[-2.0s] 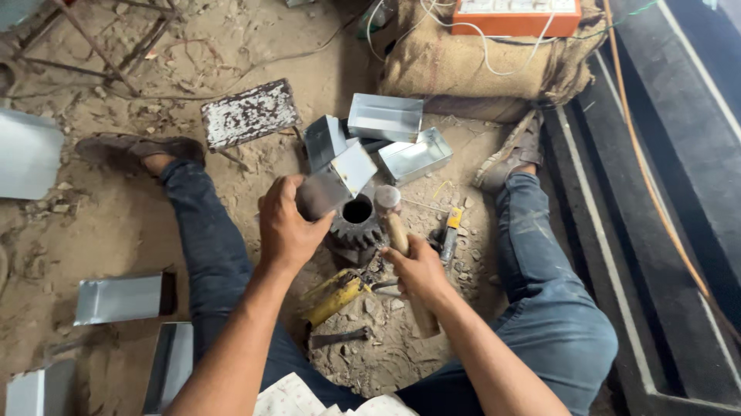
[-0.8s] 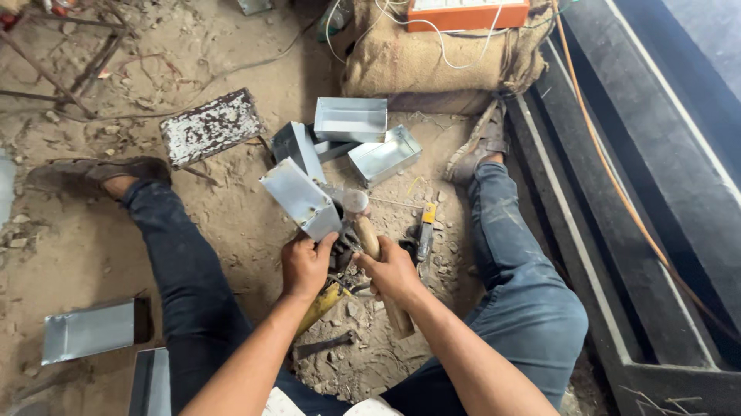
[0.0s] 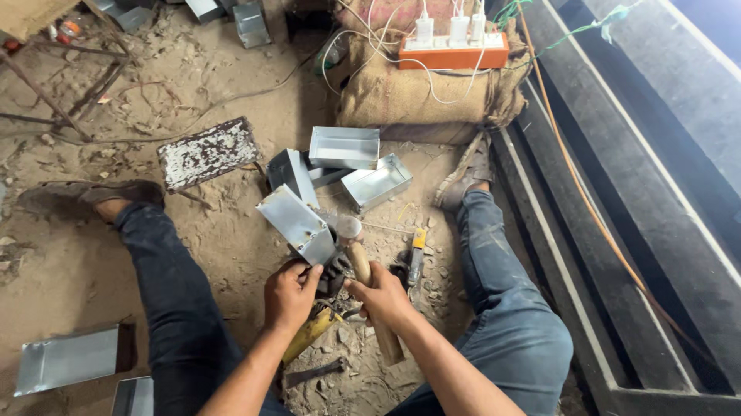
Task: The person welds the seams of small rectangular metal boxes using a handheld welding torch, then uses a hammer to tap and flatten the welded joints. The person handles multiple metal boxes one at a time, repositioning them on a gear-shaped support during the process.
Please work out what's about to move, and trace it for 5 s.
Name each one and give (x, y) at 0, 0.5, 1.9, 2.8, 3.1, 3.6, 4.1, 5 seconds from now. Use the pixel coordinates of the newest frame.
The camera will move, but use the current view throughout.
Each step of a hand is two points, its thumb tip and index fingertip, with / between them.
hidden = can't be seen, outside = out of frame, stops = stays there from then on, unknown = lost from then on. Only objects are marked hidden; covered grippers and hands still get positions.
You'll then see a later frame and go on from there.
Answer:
small rectangular sheet-metal box: (298, 225) (296, 230) (302, 227) (315, 266) (304, 238) (311, 208) stops
left hand: (319, 267)/(313, 268) (323, 263)/(312, 279) (328, 260)/(316, 275) (315, 263)/(305, 286) (309, 252)/(303, 268) (321, 247)/(311, 262) (319, 242)/(309, 255) (319, 244)/(311, 256)

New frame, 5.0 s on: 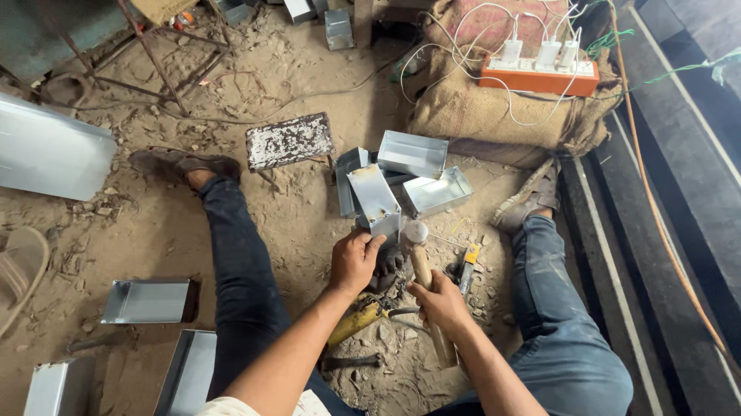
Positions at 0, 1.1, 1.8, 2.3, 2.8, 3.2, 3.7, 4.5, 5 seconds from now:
small rectangular sheet-metal box: (375, 202) (385, 209) (391, 210) stops
hammer with wooden handle: (426, 281) (430, 273) (434, 281) (520, 227) (492, 233) (467, 252) (481, 243) (458, 245) (470, 240)
left hand: (383, 237)/(372, 247) (392, 235)/(375, 246) (400, 241)/(398, 243) (401, 242)/(397, 249) stops
right hand: (409, 284)/(417, 282) (417, 277)/(429, 287) (419, 286)/(424, 292) (506, 252)/(492, 258) (481, 257)/(476, 270) (461, 273)/(461, 277) (476, 265)/(471, 278) (458, 267)/(455, 273) (472, 259)/(464, 270)

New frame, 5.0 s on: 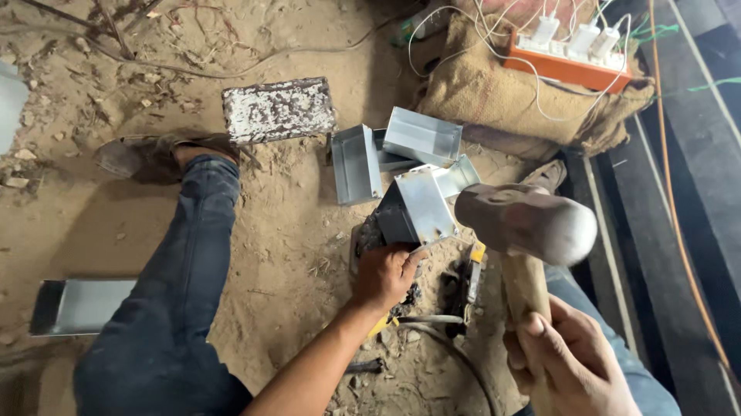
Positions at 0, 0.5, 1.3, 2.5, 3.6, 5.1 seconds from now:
small rectangular sheet-metal box: (416, 210) (416, 212) (417, 208) (410, 215) (399, 262) (392, 204)
hammer with wooden handle: (526, 283) (513, 305) (480, 310) (477, 298) (494, 303) (478, 291)
left hand: (424, 249)/(415, 258) (429, 253)/(420, 258) (427, 258)/(418, 265) (426, 260)/(413, 261) (396, 293)/(390, 294) (409, 251)/(398, 255)
right hand: (529, 310)/(511, 316) (505, 328)/(489, 313) (473, 337)/(469, 335) (477, 319)/(466, 325) (491, 296)/(476, 311) (486, 278)/(463, 304)

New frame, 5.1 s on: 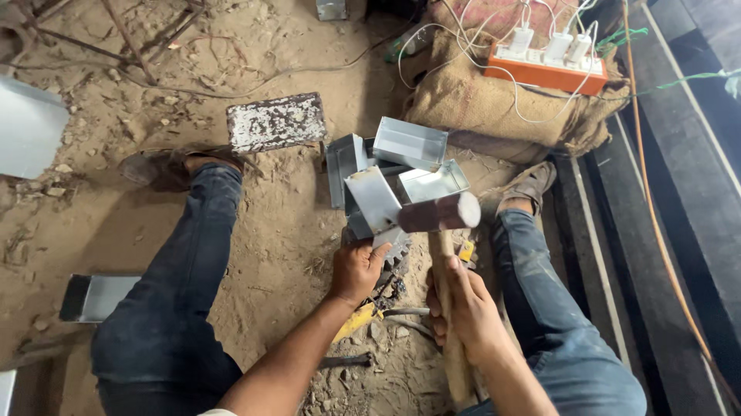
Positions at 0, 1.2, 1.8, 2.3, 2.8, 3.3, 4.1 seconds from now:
small rectangular sheet-metal box: (375, 206) (358, 238) (357, 240) (360, 230) (362, 229) (367, 218) (364, 225)
hammer with wooden handle: (446, 275) (438, 287) (435, 262) (452, 276) (458, 277) (458, 275) (429, 286)
left hand: (391, 248)/(382, 252) (364, 237)/(362, 219) (363, 240)/(360, 219) (359, 232)/(355, 217) (367, 230)/(358, 207) (345, 210)/(365, 190) (352, 213)/(369, 198)
right hand: (452, 263)/(433, 288) (432, 275)/(427, 295) (426, 251)/(421, 271) (452, 260)/(441, 280) (454, 261)/(445, 276) (444, 266)/(443, 282) (423, 275)/(420, 298)

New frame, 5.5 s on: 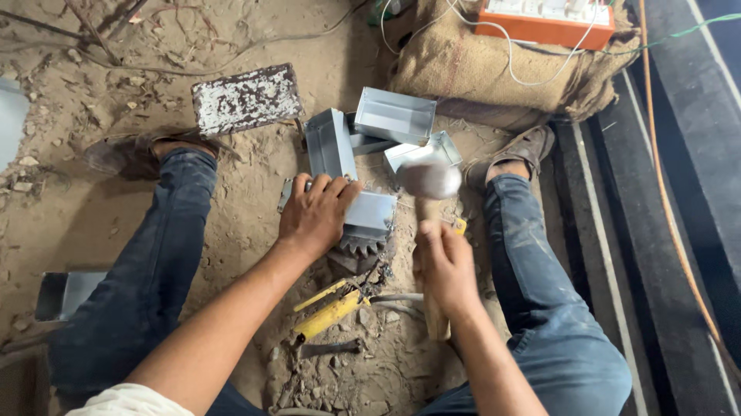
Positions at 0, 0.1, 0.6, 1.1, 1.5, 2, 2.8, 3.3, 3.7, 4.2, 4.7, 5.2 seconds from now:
small rectangular sheet-metal box: (350, 211) (348, 211) (360, 197) (356, 186) (370, 192) (378, 193) (381, 196) (403, 185) (395, 181) (383, 198) (380, 195) (399, 189)
hammer with wooden handle: (431, 237) (423, 244) (458, 248) (445, 243) (426, 259) (414, 237) (389, 224) (399, 259) (402, 257) (408, 236) (382, 219) (383, 222)
left hand: (338, 202)/(355, 186) (337, 201)/(356, 185) (342, 185)/(349, 170) (337, 209)/(324, 187) (346, 209)/(333, 190) (362, 208)/(342, 190) (368, 218)/(350, 191) (366, 214)/(350, 188) (366, 215)/(350, 187) stops
right hand: (424, 226)/(418, 248) (419, 230)/(413, 252) (457, 235)/(445, 257) (455, 232)/(438, 249) (434, 262)/(413, 269) (414, 242)/(397, 234) (386, 225)/(380, 244) (398, 255)/(394, 275) (401, 260)/(398, 285) (407, 236)/(393, 246) (372, 218)/(369, 237) (374, 223)/(374, 243)

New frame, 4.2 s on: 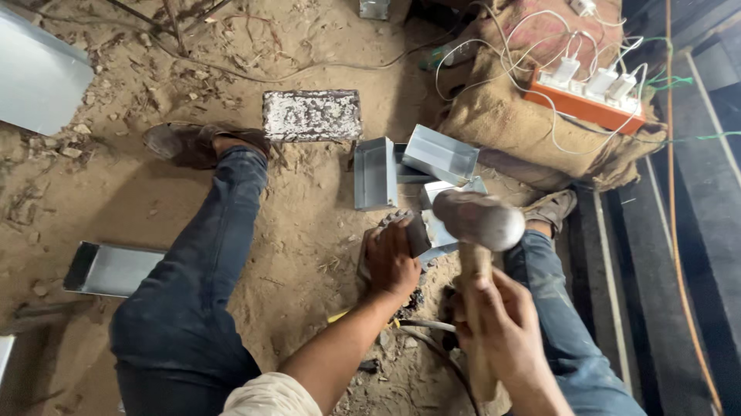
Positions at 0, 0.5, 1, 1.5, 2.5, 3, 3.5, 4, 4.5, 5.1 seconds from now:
small rectangular sheet-metal box: (432, 232) (428, 229) (449, 227) (394, 230) (377, 223) (374, 225) (370, 224) (372, 223) (371, 230) (370, 229)
hammer with wooden handle: (477, 277) (462, 258) (455, 259) (506, 303) (464, 290) (461, 304) (479, 302) (470, 298) (491, 299) (477, 310)
left hand: (410, 244)/(405, 218) (413, 245)/(404, 217) (409, 249)/(402, 220) (374, 213)/(391, 196) (389, 220)/(396, 214) (390, 216)/(396, 209) (387, 215)/(391, 203) (388, 215)/(391, 203) (384, 222)/(396, 197) (384, 219)/(391, 202)
right hand: (478, 278)/(457, 283) (454, 255)/(443, 271) (448, 259)/(439, 276) (485, 301)/(485, 307) (459, 285)/(446, 298) (456, 292)/(444, 309) (478, 292)/(464, 308) (463, 290)/(453, 308) (488, 300)/(469, 301) (474, 291)/(464, 306)

